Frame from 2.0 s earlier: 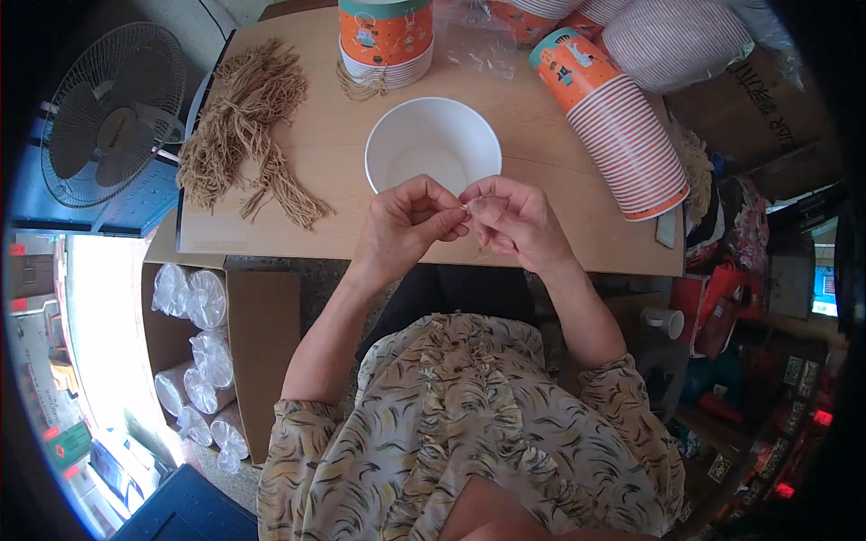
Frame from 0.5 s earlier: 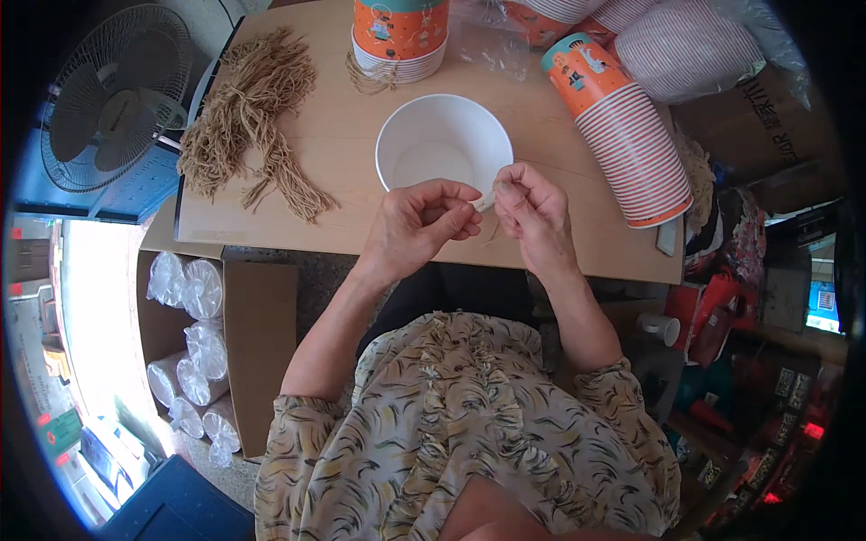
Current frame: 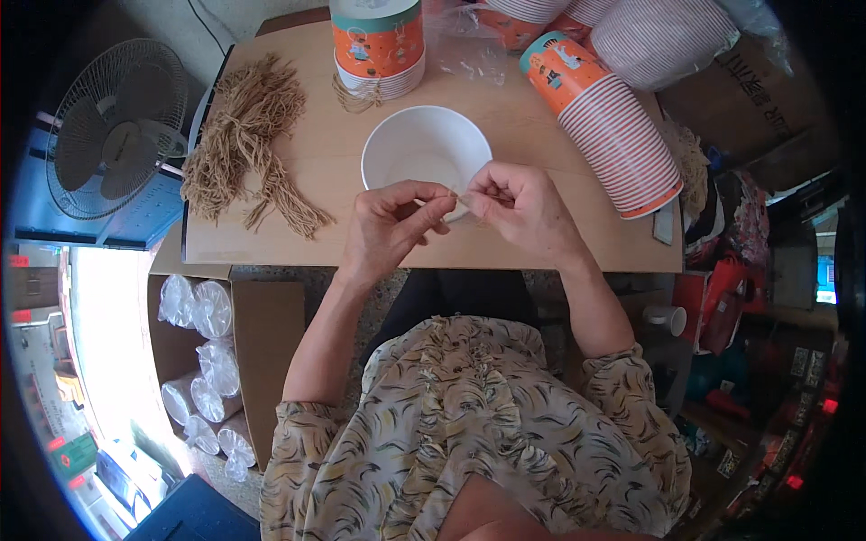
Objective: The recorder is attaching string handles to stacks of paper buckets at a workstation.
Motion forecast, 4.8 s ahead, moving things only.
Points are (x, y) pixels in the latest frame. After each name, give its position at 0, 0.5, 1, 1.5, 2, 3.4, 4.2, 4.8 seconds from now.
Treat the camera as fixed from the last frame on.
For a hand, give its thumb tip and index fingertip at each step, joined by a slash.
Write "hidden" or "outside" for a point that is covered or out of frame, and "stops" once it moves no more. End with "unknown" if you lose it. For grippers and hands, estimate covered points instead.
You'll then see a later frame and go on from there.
paper bucket with white interior: (426, 162) (426, 163) (396, 135) (387, 132) (387, 132) (388, 149) (401, 190) (404, 189)
piece of tan twine: (460, 197) (499, 196) (512, 143) (518, 174) (460, 188) (402, 162) (398, 178) (406, 175)
left hand: (447, 203)/(452, 197) (443, 229)/(445, 215) (464, 212)/(462, 193) (431, 241)/(434, 241) (460, 255)/(458, 247) (366, 215)/(367, 194) (383, 260)/(387, 247) (383, 264)/(397, 246)
right hand: (468, 193)/(473, 194) (520, 185)/(515, 190) (547, 166)/(530, 143) (538, 175)/(530, 161) (454, 226)/(439, 227) (409, 161)/(418, 164) (410, 228)/(418, 226) (406, 234)/(418, 233)

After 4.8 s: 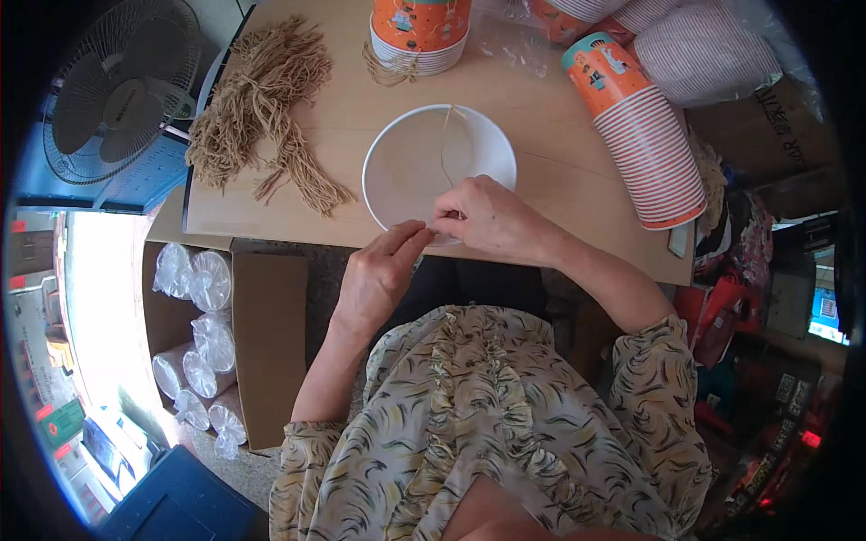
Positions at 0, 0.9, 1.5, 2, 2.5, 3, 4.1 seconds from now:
paper bucket with white interior: (440, 173) (422, 157) (436, 156) (442, 152) (442, 148) (452, 149) (462, 150)
piece of tan twine: (444, 160) (422, 158) (433, 156) (444, 166) (449, 174) (447, 144) (485, 175)
left hand: (410, 251)/(427, 234) (439, 224)/(450, 209) (455, 228)/(452, 217) (458, 222)/(464, 217) (456, 201)/(453, 202) (468, 196)/(473, 169) (480, 204)/(483, 205)
right hand: (438, 221)/(450, 222) (457, 221)/(449, 221) (480, 233)/(480, 232) (506, 206)/(508, 203) (497, 205)/(496, 203) (478, 232)/(474, 227) (510, 181)/(511, 188)

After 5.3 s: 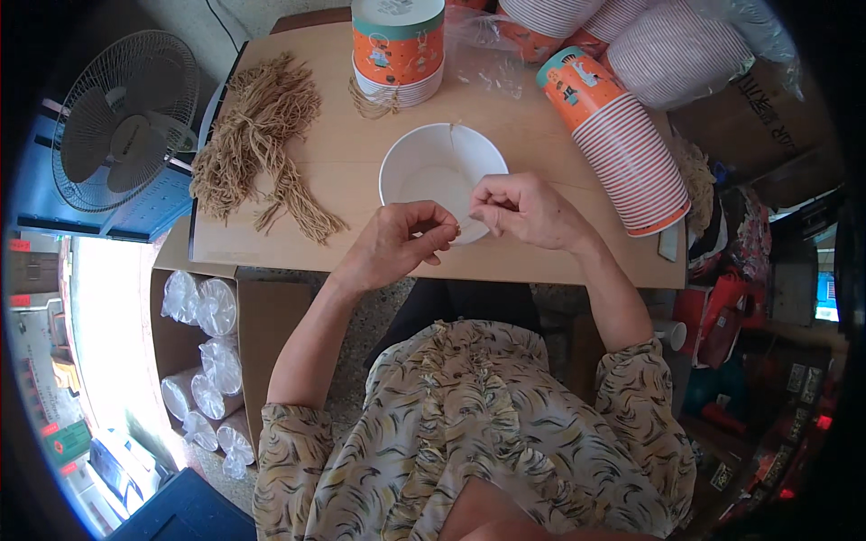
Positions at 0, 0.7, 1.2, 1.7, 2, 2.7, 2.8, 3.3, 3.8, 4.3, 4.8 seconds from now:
piece of tan twine: (464, 189) (455, 196) (458, 204) (454, 196) (451, 202) (455, 198) (454, 197) (449, 203) (456, 193) stops
left hand: (452, 229)/(454, 236) (448, 232)/(446, 203) (447, 235)/(444, 203) (442, 229)/(436, 199) (441, 229)/(436, 210) (440, 227)/(440, 219) (439, 226)/(440, 218) (433, 212)/(433, 209) (439, 215)/(440, 205) stops
right hand: (478, 219)/(478, 219) (463, 203)/(457, 208) (475, 215)/(478, 217) (456, 205)/(461, 214) (450, 210)/(456, 219) (453, 209)/(457, 216) (457, 207)/(458, 214) (478, 219)/(471, 211) (457, 220)/(459, 209) stops

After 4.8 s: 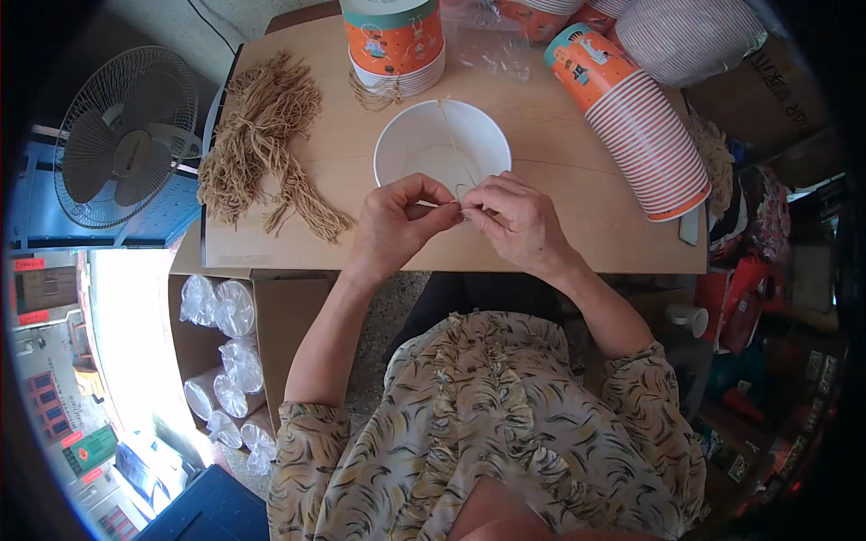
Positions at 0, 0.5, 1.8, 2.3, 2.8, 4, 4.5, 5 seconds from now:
paper bucket with white interior: (442, 162) (444, 162) (447, 160) (449, 163) (450, 162) (461, 169) (456, 162) (452, 156)
piece of tan twine: (464, 184) (469, 185) (467, 182) (469, 198) (470, 200) (471, 204) (475, 185) (485, 153)
right hand: (470, 213)/(473, 205) (473, 210)/(478, 205) (483, 170)/(479, 171) (473, 214)/(478, 204) (483, 201)/(478, 191) (479, 202)/(480, 203) (491, 190)/(489, 188) (494, 202)/(504, 200)

